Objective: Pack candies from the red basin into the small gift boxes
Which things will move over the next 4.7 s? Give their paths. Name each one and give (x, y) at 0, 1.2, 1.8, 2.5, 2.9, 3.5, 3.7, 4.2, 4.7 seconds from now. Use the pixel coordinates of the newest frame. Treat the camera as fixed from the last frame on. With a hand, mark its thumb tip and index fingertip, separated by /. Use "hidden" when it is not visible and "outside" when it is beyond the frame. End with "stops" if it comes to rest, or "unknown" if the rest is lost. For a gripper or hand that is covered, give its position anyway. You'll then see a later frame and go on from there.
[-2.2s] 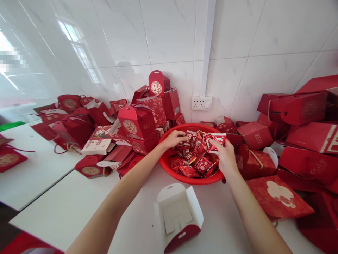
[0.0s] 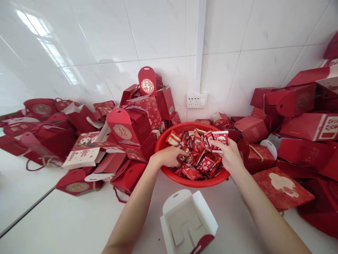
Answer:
bunch of red and white candy packets: (218, 140) (219, 139) (220, 140) (220, 140) (219, 139) (224, 139) (230, 146) (203, 203) (201, 189)
dark red candy packet: hidden hidden hidden hidden hidden (191, 164) (181, 212) (184, 239) (184, 239)
left hand: (177, 165)/(190, 159) (189, 146)/(192, 144) (186, 143)/(193, 139) (189, 148)/(188, 155) (180, 141)/(185, 134) (192, 163)/(199, 153) (188, 199)/(203, 195) (183, 181)/(188, 190) (184, 180)/(187, 186)
right hand: (208, 140)/(211, 136) (210, 139)/(212, 137) (209, 140)/(212, 136) (210, 139)/(213, 136) (210, 139)/(212, 135) (212, 142)/(215, 134) (213, 151)/(214, 144) (198, 207)/(184, 207) (198, 198)/(192, 190)

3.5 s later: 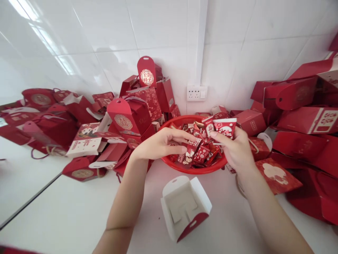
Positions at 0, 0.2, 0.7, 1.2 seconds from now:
bunch of red and white candy packets: (222, 130) (226, 135) (199, 186) (197, 173)
dark red candy packet: (189, 152) (178, 193) (181, 214) (181, 214)
left hand: (190, 152)/(197, 143) (185, 184)/(199, 180) (181, 168)/(186, 176) (182, 168)/(185, 173)
right hand: (210, 133)/(213, 125) (210, 140)/(212, 134) (194, 189)/(181, 190) (194, 181)/(189, 174)

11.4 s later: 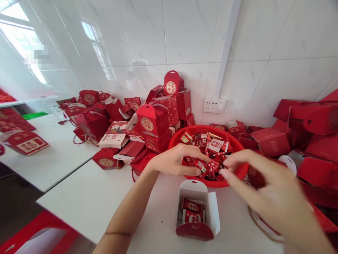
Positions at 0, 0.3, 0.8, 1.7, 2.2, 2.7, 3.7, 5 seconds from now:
small red wrapped candy: (202, 167) (204, 160) (213, 156) (214, 157) (214, 154) (213, 155) (213, 154) (193, 206)
left hand: (202, 174)/(213, 164) (202, 166)/(214, 145) (209, 158)/(214, 147) (215, 159)/(215, 161) (214, 156)/(214, 157) (213, 160)/(215, 151) (212, 161)/(213, 154) (195, 170)/(201, 175)
right hand: (222, 169)/(223, 170) (205, 165)/(205, 160) (219, 153)/(217, 154) (218, 156)/(217, 157) (218, 153)/(218, 155) (218, 154)/(219, 155) (218, 155)/(219, 154) (209, 199)/(208, 199)

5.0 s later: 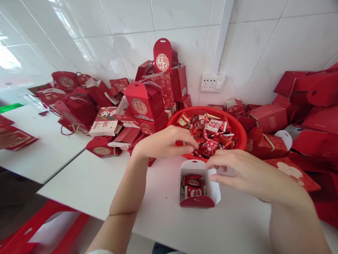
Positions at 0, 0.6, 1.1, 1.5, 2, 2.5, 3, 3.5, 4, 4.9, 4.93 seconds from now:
small red gift box with white interior: (197, 186) (195, 188) (192, 190) (189, 197) (189, 201) (188, 204) (197, 204) (203, 199) (204, 194) (199, 186) (199, 186)
left hand: (195, 150)/(201, 154) (185, 184)/(187, 180) (188, 182)/(183, 177) (189, 199)/(186, 184) (191, 212)/(201, 187) (194, 213)/(196, 189) (217, 205)/(207, 184) (205, 179)/(216, 170) (209, 183)/(217, 170) (200, 190)/(199, 176) (200, 189)/(198, 176)
right hand: (210, 175)/(208, 176) (207, 201)/(203, 187) (209, 197)/(208, 206) (197, 202)/(193, 195) (191, 217)/(190, 186) (190, 230)/(191, 216) (213, 206)/(214, 207) (214, 215)/(212, 197) (216, 201)/(217, 184) (213, 198)/(221, 176) (212, 198)/(221, 176)

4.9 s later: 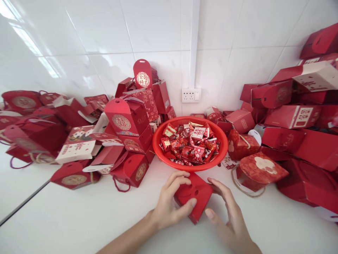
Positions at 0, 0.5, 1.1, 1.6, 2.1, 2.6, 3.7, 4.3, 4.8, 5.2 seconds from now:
small red gift box with white interior: (193, 197) (193, 197) (196, 198) (201, 204) (200, 205) (198, 206) (202, 207) (194, 199) (193, 199) (192, 197)
left hand: (194, 200)/(191, 186) (191, 198)/(195, 191) (198, 195)/(200, 187) (203, 199)/(208, 198) (204, 205)/(207, 190) (199, 209)/(202, 196) (207, 208)/(211, 199) (199, 211)/(199, 191) (193, 213)/(197, 190) (194, 207)/(196, 188)
right hand: (208, 208)/(212, 181) (200, 219)/(201, 191) (209, 209)/(208, 183) (211, 206)/(207, 193) (212, 204)/(208, 192) (212, 205)/(207, 193) (214, 201)/(210, 202) (218, 202)/(213, 190) (216, 202)/(211, 190) (214, 201)/(211, 188)

